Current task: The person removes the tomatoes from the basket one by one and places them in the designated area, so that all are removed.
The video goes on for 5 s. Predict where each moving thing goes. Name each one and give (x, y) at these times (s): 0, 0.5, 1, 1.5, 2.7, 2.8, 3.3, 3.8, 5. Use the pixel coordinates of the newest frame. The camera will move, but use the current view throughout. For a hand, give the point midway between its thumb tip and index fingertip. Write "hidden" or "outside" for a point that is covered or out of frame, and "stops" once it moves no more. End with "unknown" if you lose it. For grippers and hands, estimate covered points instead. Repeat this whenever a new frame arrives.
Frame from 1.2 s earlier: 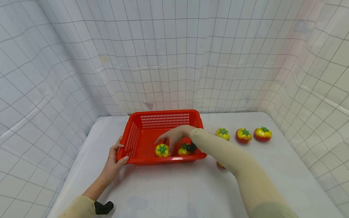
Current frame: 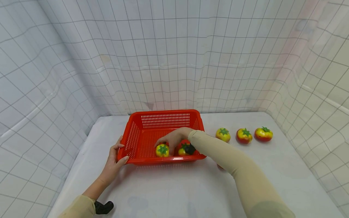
yellow-red tomato with green stem: (162, 151) (162, 151) (162, 151) (162, 150) (166, 137) (168, 136) (174, 132) (185, 128) (214, 133)
right hand: (157, 153) (156, 153) (156, 153) (156, 151) (160, 138) (161, 137) (167, 133) (178, 129) (207, 134)

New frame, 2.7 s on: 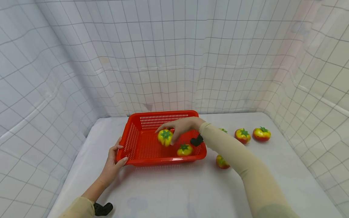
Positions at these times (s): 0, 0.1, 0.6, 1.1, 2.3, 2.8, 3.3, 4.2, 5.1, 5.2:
yellow-red tomato with green stem: (165, 137) (166, 137) (173, 133) (183, 129) (212, 133) (227, 139) (240, 146) (250, 155) stops
right hand: (158, 138) (160, 138) (166, 134) (177, 130) (206, 134) (220, 139) (234, 146) (243, 154) stops

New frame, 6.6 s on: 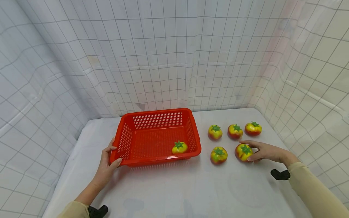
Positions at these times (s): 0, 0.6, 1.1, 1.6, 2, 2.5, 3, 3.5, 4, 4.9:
right hand: (238, 150) (239, 151) (246, 146) (246, 139) (237, 136) (220, 130) (199, 125) (179, 126) (170, 128) (165, 136)

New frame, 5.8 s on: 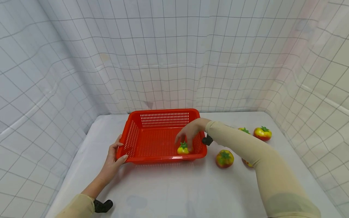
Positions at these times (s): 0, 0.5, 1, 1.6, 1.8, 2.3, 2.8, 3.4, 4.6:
yellow-red tomato with green stem: (184, 149) (184, 149) (183, 149) (184, 149) (184, 149) (183, 148) (183, 142) (191, 136) (223, 135)
right hand: (177, 148) (178, 149) (179, 150) (178, 150) (178, 150) (177, 149) (177, 142) (184, 136) (217, 135)

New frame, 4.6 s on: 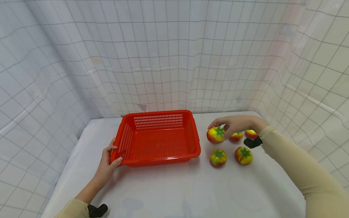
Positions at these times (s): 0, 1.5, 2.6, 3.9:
yellow-red tomato with green stem: (216, 134) (251, 140) (262, 150) (263, 153)
right hand: (210, 134) (245, 139) (256, 149) (259, 152)

